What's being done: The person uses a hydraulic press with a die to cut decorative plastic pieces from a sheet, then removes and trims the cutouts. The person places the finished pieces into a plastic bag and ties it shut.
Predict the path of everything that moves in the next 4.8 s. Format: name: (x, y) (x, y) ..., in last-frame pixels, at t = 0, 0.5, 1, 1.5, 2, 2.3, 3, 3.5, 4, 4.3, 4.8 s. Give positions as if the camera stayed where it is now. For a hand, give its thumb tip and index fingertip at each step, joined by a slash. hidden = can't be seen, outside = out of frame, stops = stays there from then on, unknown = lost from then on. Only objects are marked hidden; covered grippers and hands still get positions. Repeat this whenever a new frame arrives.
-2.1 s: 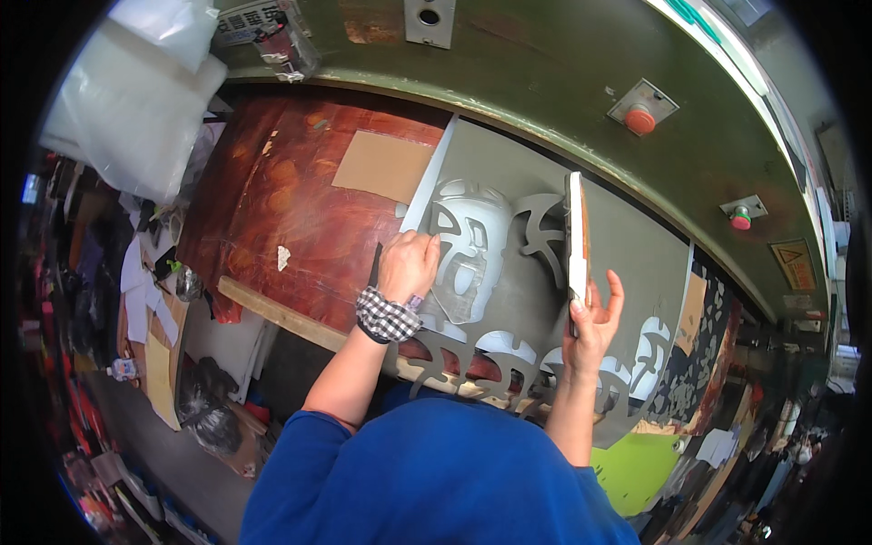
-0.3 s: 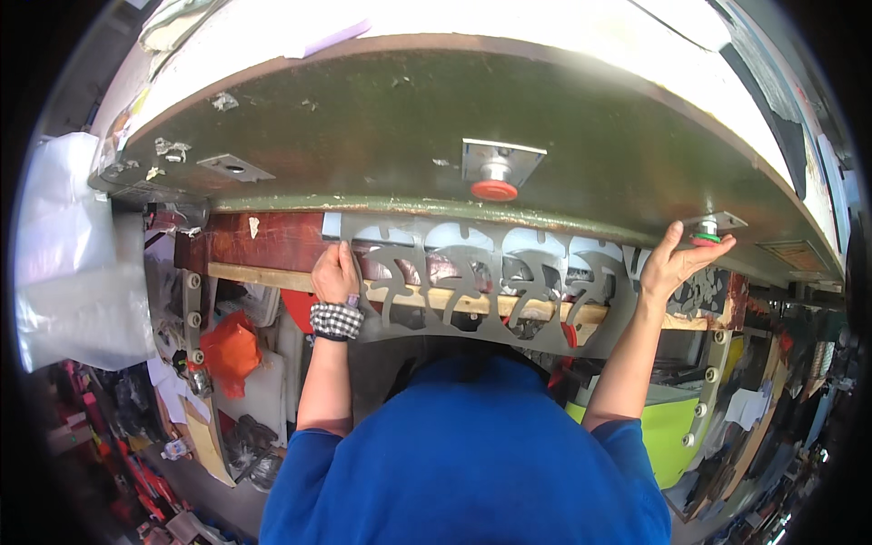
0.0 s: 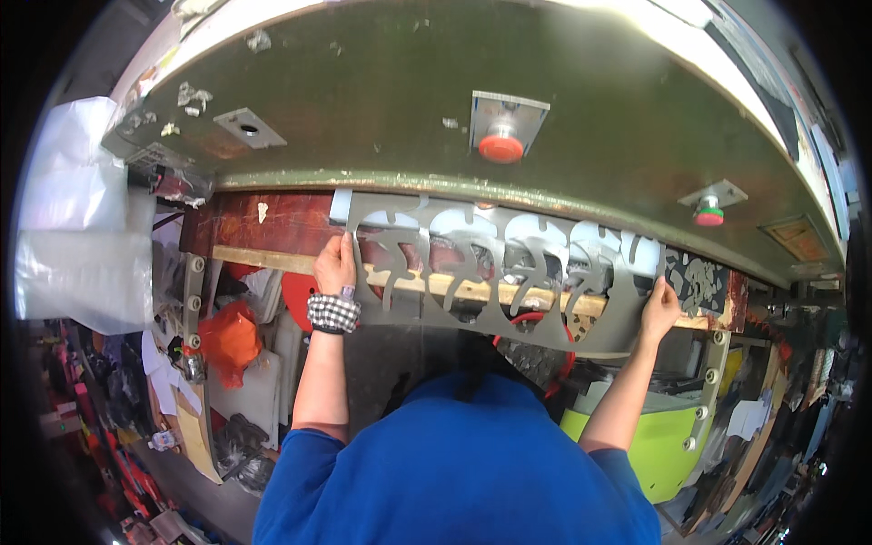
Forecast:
yellow wooden cutting die: hidden (462, 241) (489, 299) (529, 304) (653, 417) (638, 413) (530, 279) (538, 219) stops
large gray plastic sheet: (497, 266) (497, 294) (497, 294) (497, 294) (497, 294) (497, 294) (490, 287) (477, 253) (485, 242) (488, 245) (488, 290)
red-brown wooden sliding press table: (470, 262) (463, 265) (463, 265) (463, 265) (463, 265) (463, 265) (468, 276) (469, 257) (473, 245) (479, 245) (477, 282)
gray openwork plastic cutout: hidden hidden (477, 301) (462, 312) (429, 295) stops
left hand: (345, 233)/(345, 249) (321, 298)/(322, 292) (421, 303)/(424, 298) (436, 295)/(428, 299) (395, 290)/(388, 272) (398, 292)/(398, 279) (331, 333)/(324, 328) (342, 240)/(342, 248) (337, 215)/(341, 235) (323, 240)/(331, 252) (299, 320)/(301, 311)
right hand: (661, 278)/(656, 284) (557, 291)/(586, 264) (486, 363)/(527, 305) (547, 352)/(563, 309) (661, 440)/(655, 402) (625, 437)/(640, 406) (518, 328)/(569, 294) (682, 192)/(727, 221) (649, 267)/(653, 272) (641, 300)/(638, 305) (615, 289)/(622, 270)

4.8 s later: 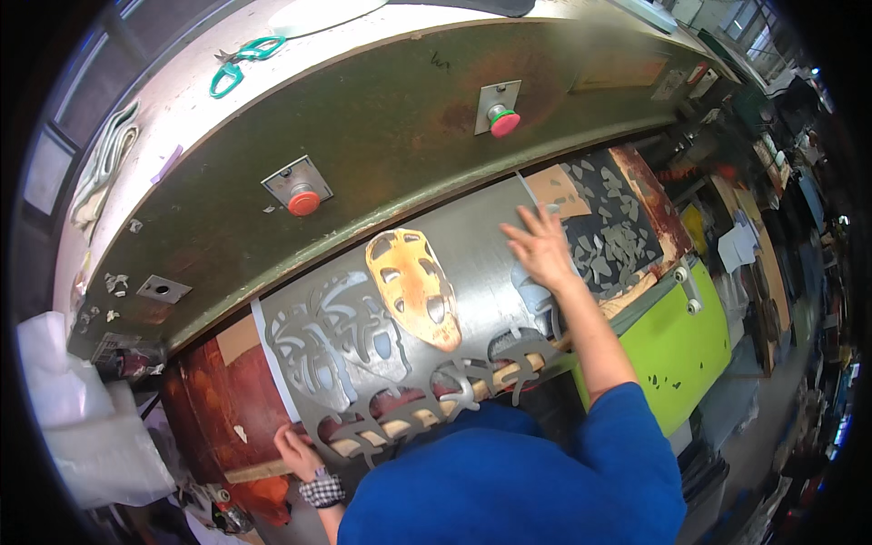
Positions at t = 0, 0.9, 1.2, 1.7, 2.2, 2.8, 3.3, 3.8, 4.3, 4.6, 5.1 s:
yellow wooden cutting die: (413, 286) (464, 313) (471, 311) (582, 287) (610, 307) (473, 252) (448, 229) (448, 229) (448, 229) (448, 229) (478, 281)
large gray plastic sheet: (422, 307) (422, 307) (422, 307) (422, 307) (422, 307) (422, 307) (406, 304) (389, 307) (377, 278) (399, 299) (416, 310)
red-brown wooden sliding press table: (425, 311) (425, 311) (425, 311) (425, 311) (425, 311) (425, 311) (413, 310) (411, 299) (412, 262) (429, 283) (433, 307)
gray openwork plastic cutout: hidden hidden (447, 332) (438, 340) (433, 347) (427, 336) stops
left hand: (286, 430)/(286, 423) (409, 332)/(411, 329) (428, 305)/(435, 317) (402, 327)/(401, 339) (400, 342)/(398, 321) (321, 403)/(318, 388) (272, 381)/(268, 374) (253, 349)/(258, 354) (258, 357)/(260, 355) (273, 407)/(281, 400) (304, 417)/(294, 408)
right hand: (520, 244)/(513, 225) (469, 375)/(484, 304) (489, 363)/(497, 295) (610, 323)/(592, 283) (620, 335)/(613, 297) (476, 302)/(487, 262) (498, 191)/(534, 155) (472, 183)/(526, 151) (482, 251)/(489, 251) (525, 312)/(534, 311) (476, 336)/(492, 284)

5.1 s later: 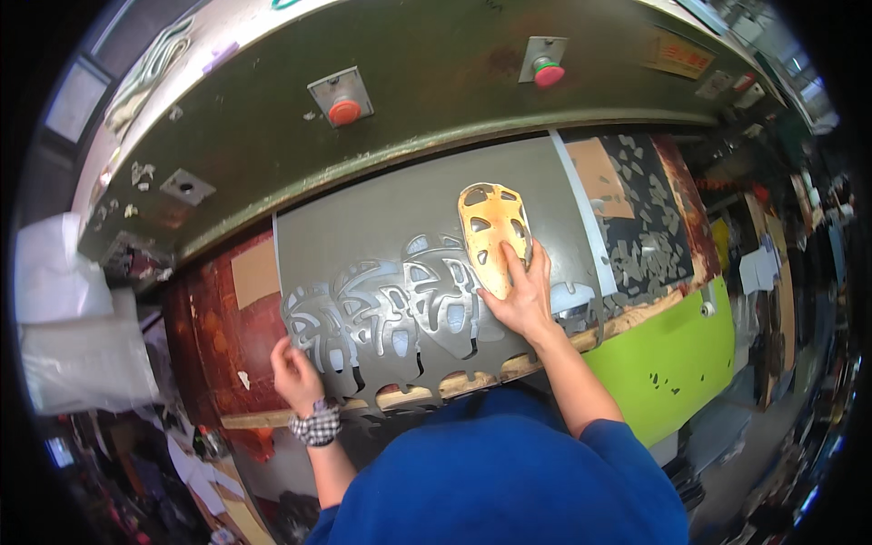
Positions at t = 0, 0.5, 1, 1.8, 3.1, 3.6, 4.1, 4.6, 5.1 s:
yellow wooden cutting die: (495, 237) (525, 240) (665, 250) (532, 189) hidden (500, 145) (514, 176) (592, 226) (670, 243)
large gray plastic sheet: (433, 272) (433, 272) (433, 272) (433, 272) (408, 224) (423, 197) (483, 250) stops
red-brown wooden sliding press table: (439, 275) (439, 275) (439, 275) (439, 275) (437, 269) (436, 215) (428, 277) stops
gray openwork plastic cutout: hidden (509, 246) (483, 266) (400, 287) stops
gray openwork plastic cutout: hidden hidden hidden hidden hidden hidden hidden (575, 231) (405, 134)
left hand: (297, 347)/(289, 336) (499, 225)/(505, 242) (465, 255)/(469, 277) (319, 311)/(311, 304) (268, 269)/(258, 264) (266, 269)/(261, 266) (262, 297)/(251, 293) (542, 223)/(536, 221) (365, 122)/(390, 131)
right hand: (484, 293)/(507, 240) (539, 275)/(551, 229) (687, 271)/(659, 245) (532, 241)/(546, 204) (541, 139)/(577, 115) (527, 182)/(531, 196) (498, 224)/(524, 181) (602, 251)/(600, 233) (661, 269)/(677, 263)

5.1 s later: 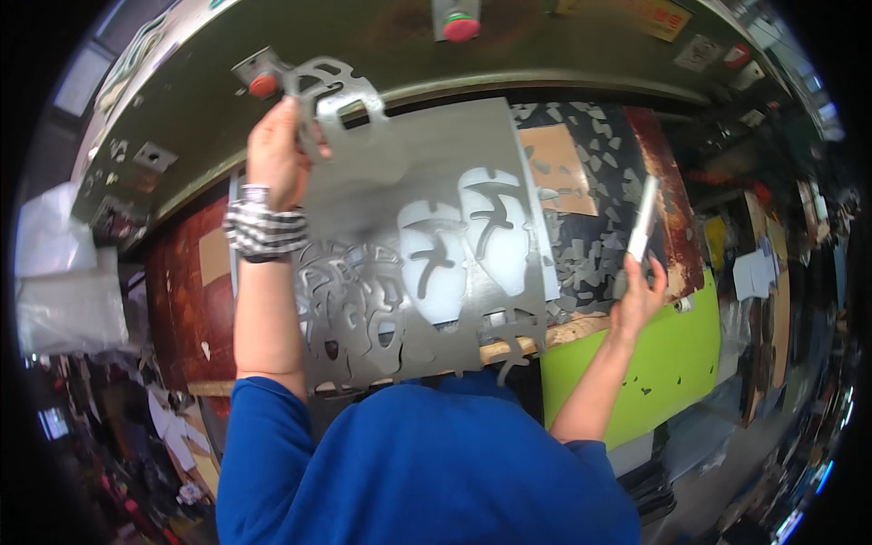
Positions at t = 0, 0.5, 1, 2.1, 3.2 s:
yellow wooden cutting die: (638, 234) (637, 269) stops
large gray plastic sheet: (395, 245) (395, 245) (395, 245) (311, 295) (256, 291)
gray openwork plastic cutout: (312, 294) (312, 294) (312, 294) (312, 294) (295, 304)
gray openwork plastic cutout: (357, 248) (357, 248) (353, 313) hidden (242, 314)
gray openwork plastic cutout: (347, 300) (347, 300) (339, 295) hidden (263, 306)
gray openwork plastic cutout: (334, 109) (337, 286) (320, 284) hidden (264, 299)
left hand: (294, 101)/(320, 107) (310, 289)/(313, 293) (350, 335)/(362, 315) (255, 232)/(263, 211) (287, 375)/(300, 368)
right hand: (626, 261)/(646, 258) (584, 290)/(593, 278) (402, 357)/(414, 328) (367, 366)/(375, 365) (323, 378)/(328, 381)

